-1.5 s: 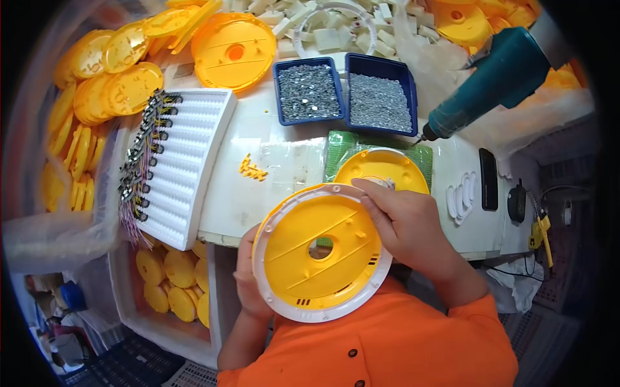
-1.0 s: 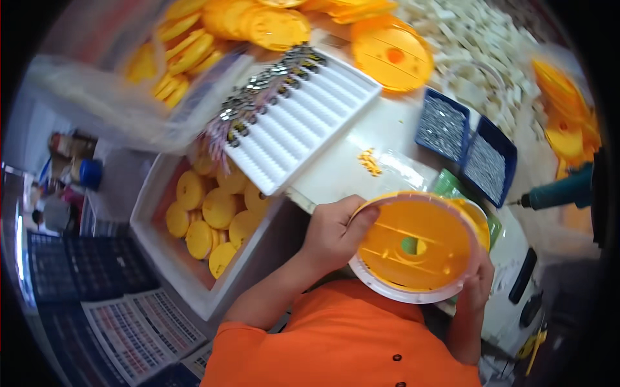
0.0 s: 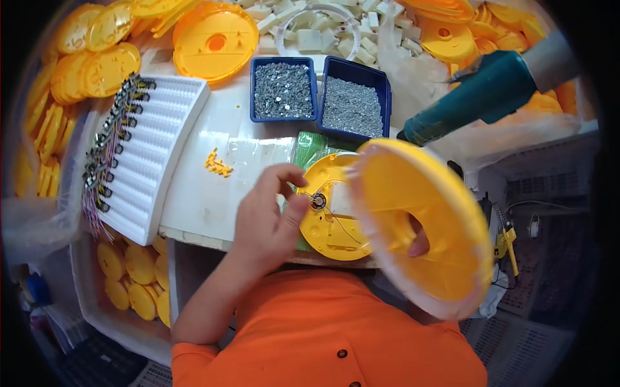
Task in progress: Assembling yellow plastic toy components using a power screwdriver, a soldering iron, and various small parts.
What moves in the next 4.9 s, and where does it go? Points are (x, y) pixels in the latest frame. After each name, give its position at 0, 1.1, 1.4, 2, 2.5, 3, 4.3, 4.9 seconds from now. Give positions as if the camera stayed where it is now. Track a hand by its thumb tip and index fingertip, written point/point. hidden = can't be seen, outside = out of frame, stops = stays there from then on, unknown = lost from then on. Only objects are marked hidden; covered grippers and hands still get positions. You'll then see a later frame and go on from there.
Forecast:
yellow round toy cover with white ring: (418, 230) (348, 206) (347, 206) (366, 224) (368, 205) hidden hidden hidden
yellow round toy base with battery compartment: (335, 207) hidden hidden (357, 203) (370, 192) (343, 198) (347, 195) (347, 195)
left hand: (305, 190)/(302, 179) (300, 198)/(306, 183) (313, 199)/(308, 185) (337, 241)/(330, 199) (339, 238)/(332, 162) (302, 237)/(318, 225) (341, 119)/(339, 110) (323, 170)/(319, 164)
right hand: (418, 205)/(406, 182) (363, 228)/(362, 199) (359, 226)/(359, 201) (420, 199)/(399, 176) (404, 238)/(400, 179) (366, 246)/(373, 229) (368, 129)/(372, 122) (378, 197)/(379, 188)

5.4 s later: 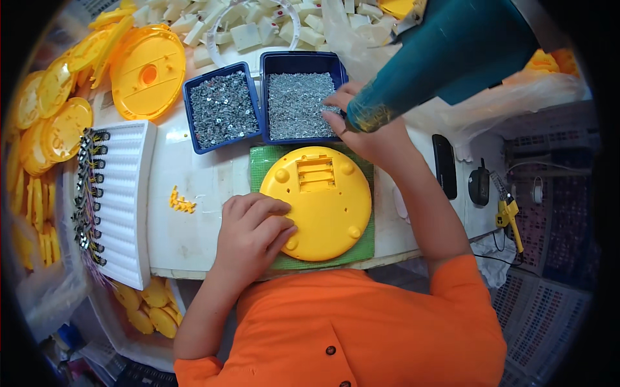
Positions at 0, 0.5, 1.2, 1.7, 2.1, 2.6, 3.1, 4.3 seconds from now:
left hand: (289, 229)/(284, 226) (280, 228)/(281, 219) (295, 113)/(291, 106) (277, 148)/(276, 143) (281, 155)/(279, 154) (274, 170)/(277, 159) (278, 114)/(276, 109) (255, 208)/(255, 196)
right hand: (331, 117)/(334, 108) (320, 100)/(321, 98) (363, 141)/(358, 134) (346, 154)/(344, 150) (354, 164)/(347, 156) (325, 114)/(322, 105) (348, 134)/(351, 126) (318, 105)/(319, 97)

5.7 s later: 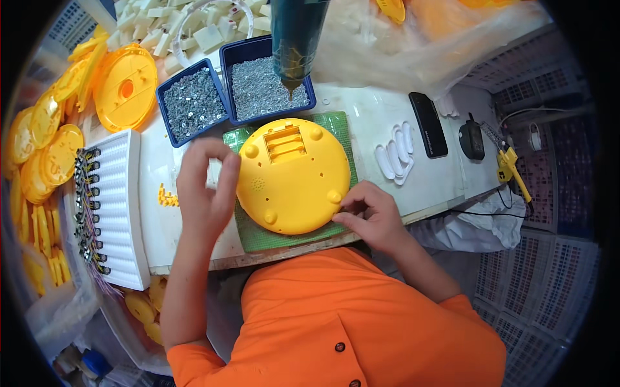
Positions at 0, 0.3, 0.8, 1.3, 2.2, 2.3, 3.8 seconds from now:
teal power screwdriver: (296, 35) (296, 35) (361, 37) (400, 86) (403, 124) (404, 124) (405, 139)
left hand: (235, 161)/(231, 157) (270, 231)/(273, 223) (276, 236)/(284, 225) (278, 239)/(279, 233) (290, 239)/(280, 235) (290, 239)/(280, 234) (281, 169)/(254, 130)
right hand: (341, 216)/(344, 207) (369, 124)/(371, 104) outside/(285, 10) (441, 105)/(326, 86) (452, 134)/(318, 109) (452, 134)/(317, 109) (444, 152)/(302, 111)

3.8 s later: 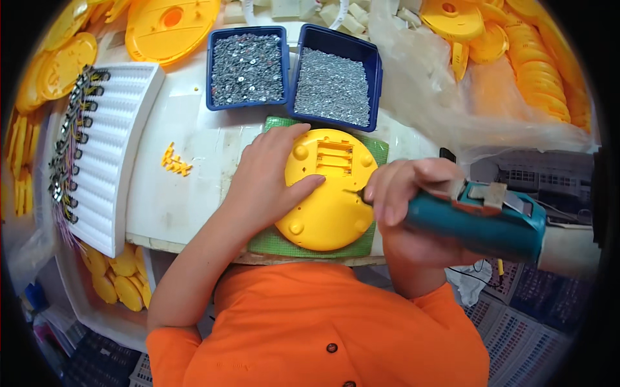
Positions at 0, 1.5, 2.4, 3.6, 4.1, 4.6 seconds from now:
yellow round toy base with battery compartment: (327, 189) (319, 194) (325, 194) (325, 204) (319, 200) (316, 190)
teal power screwdriver: (470, 219) (379, 170) (404, 98) (431, 133) (479, 203) (447, 207)
left hand: (315, 178)/(304, 128) (301, 188)/(278, 144) (322, 157)/(309, 129) (361, 172)/(362, 121) (365, 188)/(367, 151) (371, 218)/(377, 190)
right hand: (495, 244)/(415, 161) (408, 186)/(271, 159) (445, 112)/(338, 66) (460, 157)/(405, 100) (493, 237)/(456, 149) (466, 244)/(431, 180)

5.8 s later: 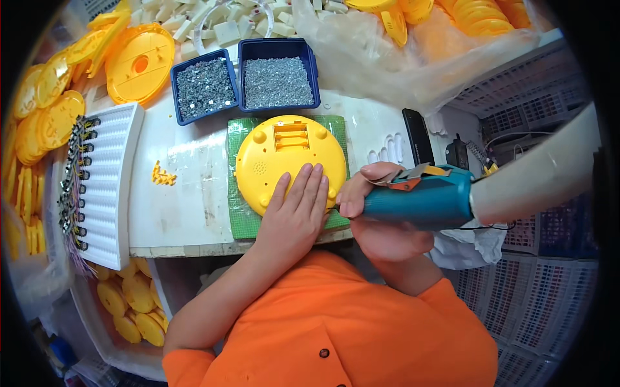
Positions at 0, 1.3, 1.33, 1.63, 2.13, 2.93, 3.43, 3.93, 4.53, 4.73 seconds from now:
teal power screwdriver: (417, 198) (303, 214) (305, 215) (287, 206) (300, 150) (343, 7) stops
left hand: (322, 211)/(322, 179) (273, 212)/(278, 188) (273, 211)/(278, 189) (276, 213)/(279, 190) (277, 221)/(270, 194) (276, 227)/(278, 191) (283, 233)/(276, 192) (273, 233)/(274, 210) stops
right hand: (444, 227)/(363, 165) (304, 229)/(261, 195) (297, 234)/(261, 200) (337, 215)/(268, 184) (341, 160)/(263, 130) (335, 132)/(323, 112) (349, 147)/(320, 137) (309, 157)/(307, 132) (303, 156)/(300, 134) (311, 158)/(304, 139)

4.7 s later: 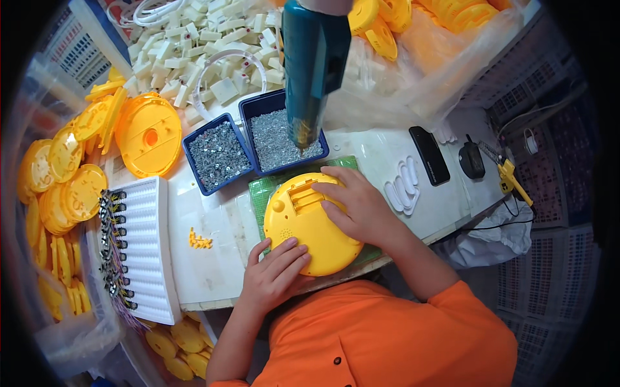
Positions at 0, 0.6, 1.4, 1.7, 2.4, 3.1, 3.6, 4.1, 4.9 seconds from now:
yellow round toy cover with white ring: hidden hidden (314, 243) (321, 250) (225, 311) (195, 343) (187, 337) (181, 342) (181, 342)
yellow round toy base with battery compartment: (314, 223) (311, 224) (309, 226) (311, 199) (248, 260) (202, 343) (194, 334) hidden hidden
right hand: (329, 205)/(319, 188) (321, 214)/(305, 201) (333, 249)/(335, 205) (331, 203)/(323, 171) (299, 259)/(274, 219) (269, 261)/(257, 257) (266, 252)/(267, 247) (258, 261)/(257, 256) (262, 276)/(260, 272)

